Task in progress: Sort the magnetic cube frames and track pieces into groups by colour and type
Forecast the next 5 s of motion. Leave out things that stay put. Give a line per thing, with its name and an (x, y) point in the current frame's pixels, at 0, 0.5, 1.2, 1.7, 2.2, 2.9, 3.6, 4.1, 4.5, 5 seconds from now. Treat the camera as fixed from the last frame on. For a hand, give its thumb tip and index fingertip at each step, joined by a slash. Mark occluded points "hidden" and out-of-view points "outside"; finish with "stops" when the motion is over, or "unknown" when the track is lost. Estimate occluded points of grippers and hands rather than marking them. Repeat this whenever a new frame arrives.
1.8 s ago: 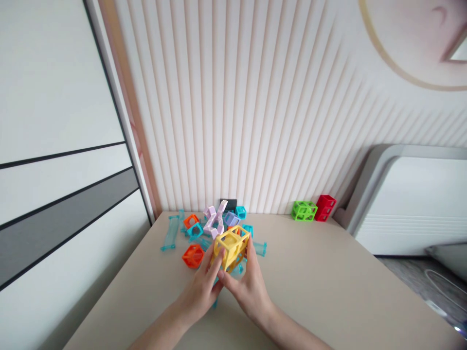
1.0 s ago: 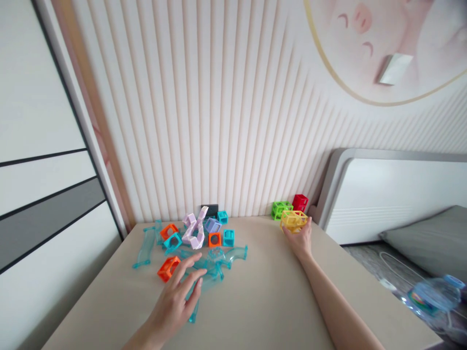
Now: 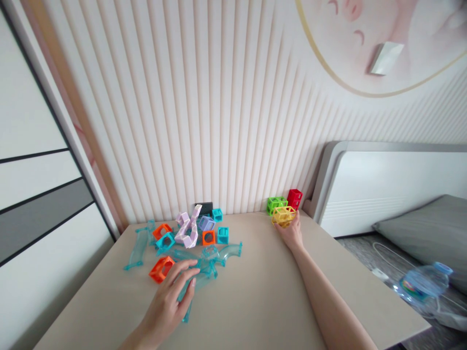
teal cube frame: (223, 235) (223, 235) (223, 235) (223, 235) (206, 256) (176, 281) (171, 272) (189, 269) (195, 278) (194, 278)
teal cube frame: (217, 215) (217, 215) (217, 215) (217, 215) (217, 215) (216, 214) (228, 219) (220, 237) (212, 251) (209, 257)
left hand: (190, 280)/(198, 272) (183, 270)/(190, 262) (170, 293)/(189, 271) (173, 291)/(192, 271) (180, 282)/(186, 254) (170, 275)/(180, 259) (171, 270)/(171, 251) (195, 261)/(193, 256) (206, 268)/(208, 258) (204, 265)/(208, 264)
right hand: (275, 222)/(297, 211) (275, 222)/(299, 211) (235, 234)/(232, 232) (227, 239)/(227, 225) (216, 263)/(209, 252) (221, 218)/(215, 212) (230, 222)/(231, 223) (224, 246)/(227, 250) (215, 265)/(217, 266) (215, 273)/(213, 255)

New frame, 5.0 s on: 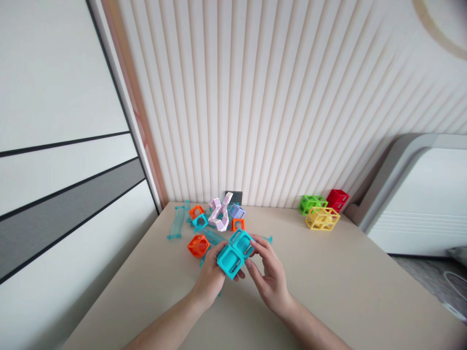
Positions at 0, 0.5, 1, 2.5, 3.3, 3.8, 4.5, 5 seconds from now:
teal cube frame: (242, 244) (246, 246) (246, 248) (246, 256) (244, 254) (244, 239) (249, 257) (243, 272)
left hand: (240, 252)/(241, 251) (242, 255)/(245, 256) (243, 254)/(247, 256) (245, 259)/(243, 261) (245, 267)/(239, 259) (244, 260)/(240, 243) (231, 252)/(239, 240) (229, 254)/(237, 241)
right hand: (250, 261)/(249, 243) (250, 256)/(249, 236) (250, 258)/(247, 240) (249, 271)/(247, 242) (242, 273)/(247, 240) (254, 246)/(251, 228) (253, 271)/(256, 245) (244, 283)/(241, 248)

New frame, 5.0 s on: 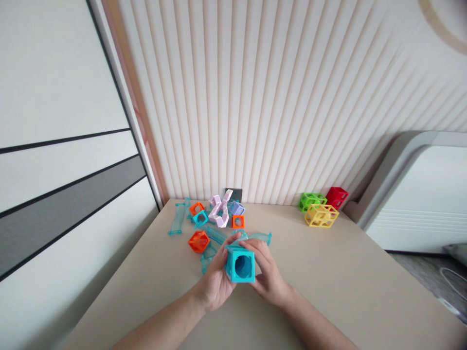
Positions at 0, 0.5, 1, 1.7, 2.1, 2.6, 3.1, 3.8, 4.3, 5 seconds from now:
teal cube frame: (242, 266) (245, 272) (248, 267) (235, 269) (232, 269) (234, 261) (232, 261) (230, 263) stops
left hand: (229, 249)/(237, 237) (230, 254)/(242, 243) (191, 207)/(193, 207) (196, 231)/(201, 226) (198, 231)/(204, 226) (199, 229)/(203, 224) (199, 225)/(201, 221) (196, 220)/(197, 221) (202, 227)/(197, 224) (201, 226)/(200, 218)
right hand: (244, 276)/(241, 243) (246, 287)/(241, 254) (250, 281)/(247, 250) (240, 283)/(238, 255) (237, 284)/(236, 255) (239, 278)/(238, 254) (238, 278)/(237, 254) (237, 280)/(236, 256) stops

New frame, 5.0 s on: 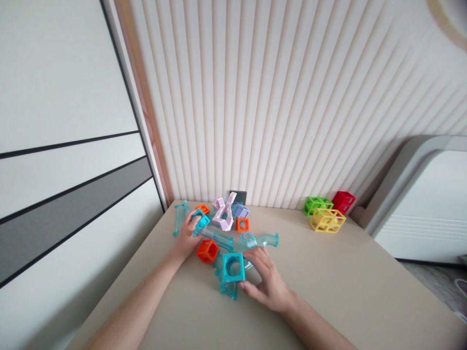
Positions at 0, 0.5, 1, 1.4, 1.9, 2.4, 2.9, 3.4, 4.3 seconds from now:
teal cube frame: (200, 222) (199, 219) (197, 217) (196, 217) (194, 216) (193, 216) (190, 215) (193, 214) (187, 222)
left hand: (205, 228)/(205, 220) (205, 225)/(202, 215) (202, 223)/(200, 217) (203, 223)/(199, 219) (200, 220)/(193, 218) (199, 220)/(193, 215) (193, 220)/(193, 212) (189, 220)/(197, 212) (191, 219)/(186, 213)

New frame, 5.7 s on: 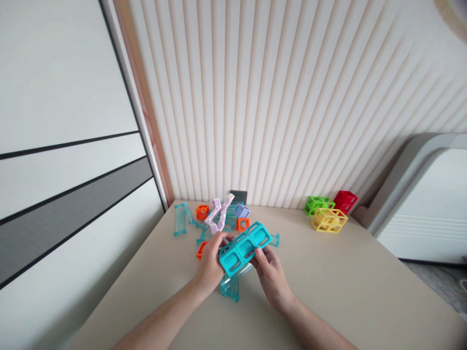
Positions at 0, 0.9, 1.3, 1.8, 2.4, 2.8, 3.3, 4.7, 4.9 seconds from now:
teal cube frame: (260, 236) (257, 237) (257, 237) (257, 237) (267, 229) (259, 235) stops
teal cube frame: (246, 248) (243, 250) (244, 250) (244, 250) (256, 240) (247, 250) (247, 246) stops
teal cube frame: (231, 261) (228, 262) (228, 263) (228, 263) (243, 253) (235, 264) (233, 255) stops
left hand: (236, 253)/(235, 241) (238, 253)/(242, 238) (238, 252)/(241, 237) (238, 253)/(242, 238) (239, 253)/(243, 233) (242, 257)/(242, 233) (243, 258)/(240, 233) stops
right hand: (257, 248)/(247, 245) (256, 249)/(247, 254) (256, 250)/(249, 257) (255, 248)/(250, 259) (268, 240)/(259, 248) (261, 251)/(253, 243) (261, 254)/(252, 248) (253, 256)/(249, 253) (251, 257)/(250, 253)

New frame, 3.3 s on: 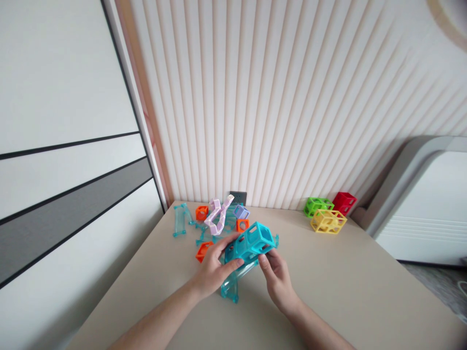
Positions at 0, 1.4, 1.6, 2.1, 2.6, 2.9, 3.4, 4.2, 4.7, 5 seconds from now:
teal cube frame: (261, 238) (258, 238) (259, 238) (276, 234) (290, 225) (315, 216) (394, 223) (367, 218) (364, 215) (363, 217)
teal cube frame: (247, 247) (242, 246) (243, 246) (259, 240) (273, 231) (296, 221) (379, 227) (360, 223) stops
teal cube frame: (232, 256) (228, 253) (229, 254) (241, 247) (257, 236) (279, 224) (364, 232) (351, 229) stops
left hand: (242, 259)/(240, 234) (236, 255)/(237, 236) (237, 255)/(238, 236) (239, 260)/(238, 235) (235, 257)/(238, 236) (235, 258)/(240, 241) (236, 260)/(242, 246) (234, 260)/(242, 248) (235, 259)/(243, 249) (235, 267)/(245, 257)
right hand: (261, 255)/(251, 249) (252, 256)/(249, 254) (250, 258)/(249, 254) (266, 248)/(262, 245) (282, 236)/(275, 235) (301, 225)/(300, 225) (379, 228)/(383, 237) (351, 230)/(356, 236) (348, 228)/(353, 232) (347, 235)/(358, 233)

